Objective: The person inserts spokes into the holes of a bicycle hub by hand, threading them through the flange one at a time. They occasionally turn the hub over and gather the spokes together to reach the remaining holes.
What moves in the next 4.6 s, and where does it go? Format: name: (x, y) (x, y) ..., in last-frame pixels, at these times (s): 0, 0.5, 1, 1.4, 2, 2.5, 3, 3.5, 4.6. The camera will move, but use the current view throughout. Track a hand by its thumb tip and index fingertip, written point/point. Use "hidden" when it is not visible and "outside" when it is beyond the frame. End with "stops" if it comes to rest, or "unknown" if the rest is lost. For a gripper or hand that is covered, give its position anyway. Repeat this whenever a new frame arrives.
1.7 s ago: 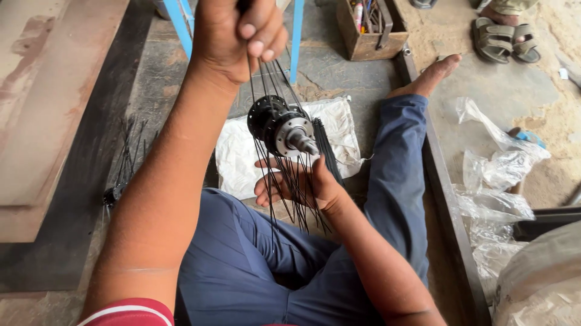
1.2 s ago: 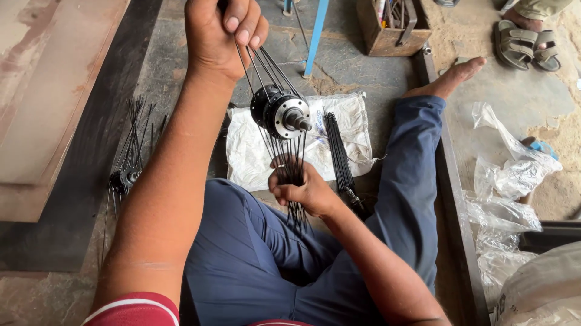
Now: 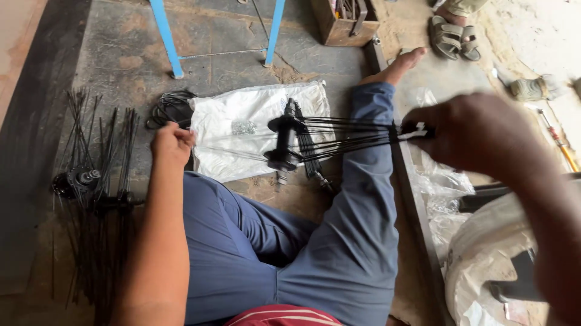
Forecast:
black and silver hub with spokes: (284, 143) (325, 194) (340, 156) (316, 138) (242, 137) (242, 139) (245, 138) (250, 140) (252, 142)
few black spokes: hidden hidden hidden hidden hidden hidden (333, 90) (319, 108) (294, 87)
left hand: (173, 122)/(176, 125) (403, 179)/(407, 152) (402, 18)/(390, 49) outside/(312, 20) (210, 59)/(222, 72) (215, 68)/(227, 77) (214, 72)/(226, 77) (217, 74)/(228, 80) (221, 78)/(232, 81)
right hand: (405, 139)/(404, 128) (434, 122)/(450, 119) (452, 28)/(451, 3) (292, 167)/(261, 190) (297, 218)/(293, 212) (310, 122)/(316, 124) (352, 69)/(355, 65) (323, 105)/(331, 101) (287, 88)/(291, 83)

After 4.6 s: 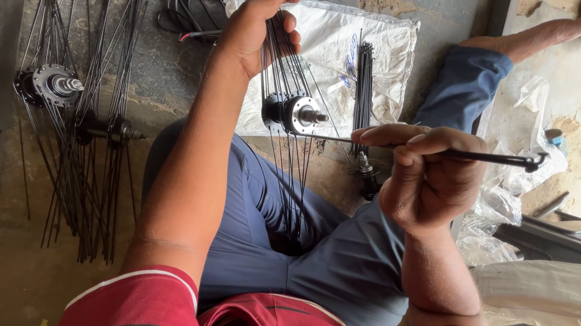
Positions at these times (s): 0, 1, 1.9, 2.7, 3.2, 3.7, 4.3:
few black spokes: (422, 149) (413, 140) (428, 141) (425, 140) (428, 133) (424, 131) (415, 126)
right hand: (408, 143)/(422, 138) (401, 130)/(404, 137) (422, 140)/(430, 131) (422, 136)/(428, 132) (434, 131)/(438, 128) (430, 127)/(432, 121) (420, 118)/(401, 121)

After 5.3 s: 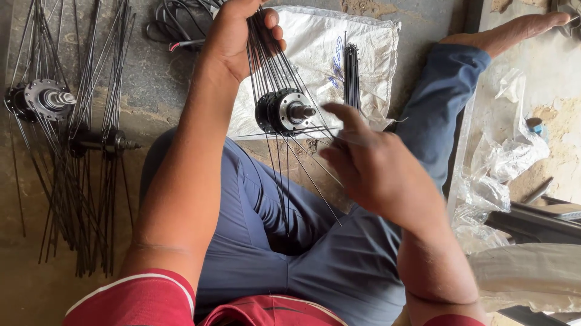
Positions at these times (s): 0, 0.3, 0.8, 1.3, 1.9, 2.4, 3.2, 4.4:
black and silver hub with spokes: (282, 112) (282, 117) (284, 122) (284, 123) (282, 124) (281, 134) (339, 114) (255, 138)
few black spokes: (327, 129) (411, 148) (453, 162) (418, 170) (421, 165) hidden hidden hidden
left hand: outside/(266, 3) outside/(268, 4) outside/(273, 2) outside/(289, 0) outside/(290, 2) outside outside outside/(234, 23)
right hand: (329, 149)/(330, 114) (464, 148)/(459, 134) (461, 157)/(461, 148) (393, 147)/(393, 144) (397, 148)/(396, 142) (350, 144)/(347, 103) (340, 148)/(280, 180) (391, 91)/(392, 88)

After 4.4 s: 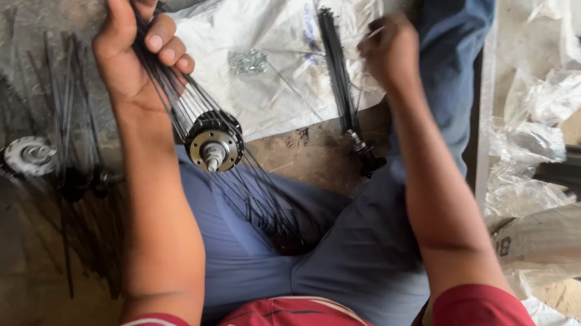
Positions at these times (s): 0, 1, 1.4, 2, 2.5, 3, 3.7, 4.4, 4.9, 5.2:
black and silver hub with spokes: (214, 142) (216, 133) (213, 115) (234, 103) (236, 102) (237, 101) (241, 99) (235, 104) (231, 97) (233, 86)
few black spokes: (372, 34) (381, 99) (375, 109) (366, 126) (306, 109) (362, 189) (334, 159) hidden hidden hidden
left hand: (107, 6)/(142, 29) (119, 0)/(145, 28) outside/(130, 3) outside/(141, 2) outside/(143, 1) outside outside/(151, 2) outside outside outside
right hand: (369, 37)/(369, 33) (374, 96)/(389, 84) (313, 129)/(291, 109) (346, 121)/(352, 111) (305, 125)/(308, 117) (359, 177)/(371, 155) (313, 153)/(318, 137) (381, 12)/(377, 13) (357, 37)/(362, 36) (502, 24)/(473, 35)

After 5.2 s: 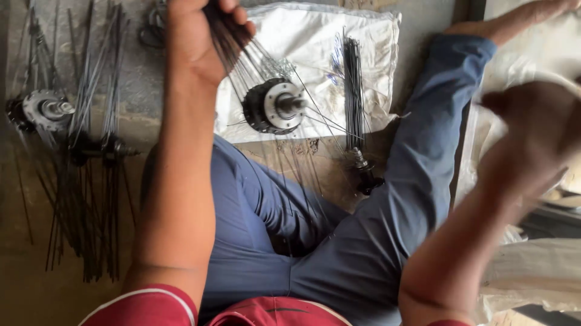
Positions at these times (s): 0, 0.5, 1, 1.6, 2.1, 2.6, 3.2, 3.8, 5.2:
black and silver hub with spokes: (274, 106) (265, 100) (268, 100) (340, 191) (373, 146) (276, 121) (281, 111) (276, 109) (59, 116)
single black spoke: hidden (344, 167) (357, 169) hidden hidden hidden hidden hidden hidden
left hand: outside outside outside outside/(334, 24) outside (245, 28)/(246, 45) (251, 54)/(240, 63) (256, 81)/(254, 79) unknown
right hand: (507, 110)/(483, 113) (389, 185)/(403, 177) (405, 184)/(420, 178) (418, 147)/(399, 94) (407, 186)/(316, 194) (292, 172)/(293, 165) (293, 157)/(294, 150) (302, 142)/(293, 149) (78, 237)/(75, 226)

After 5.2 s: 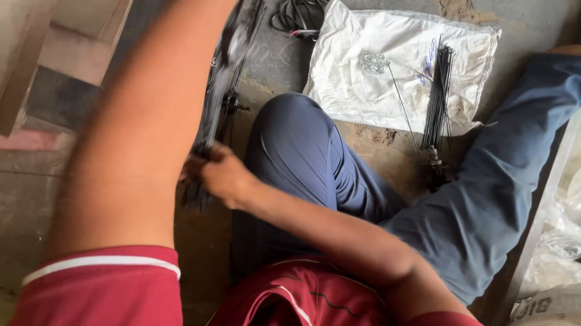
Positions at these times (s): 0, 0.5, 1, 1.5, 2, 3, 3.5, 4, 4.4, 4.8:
black and silver hub with spokes: (229, 50) (235, 97) (260, 78) stops
small black hub: (437, 170) (437, 170) (437, 170) (437, 170) (445, 180) (448, 93) (446, 95) (450, 94) (452, 94) (454, 96)
large bundle of black spokes: (438, 96) (438, 96) (438, 96) (438, 96) (447, 115) (466, 113) stops
few black spokes: hidden hidden hidden hidden hidden (535, 111) (524, 103) (525, 105) (524, 105) (520, 106)
right hand: (188, 159)/(185, 152) (189, 195)/(187, 181) (422, 172)/(413, 152) (454, 128)/(457, 126) (437, 117)/(448, 119) (538, 105)/(541, 105) (521, 99)/(524, 99) (521, 101)/(524, 101) (520, 102)/(523, 102) (514, 101)/(516, 102)

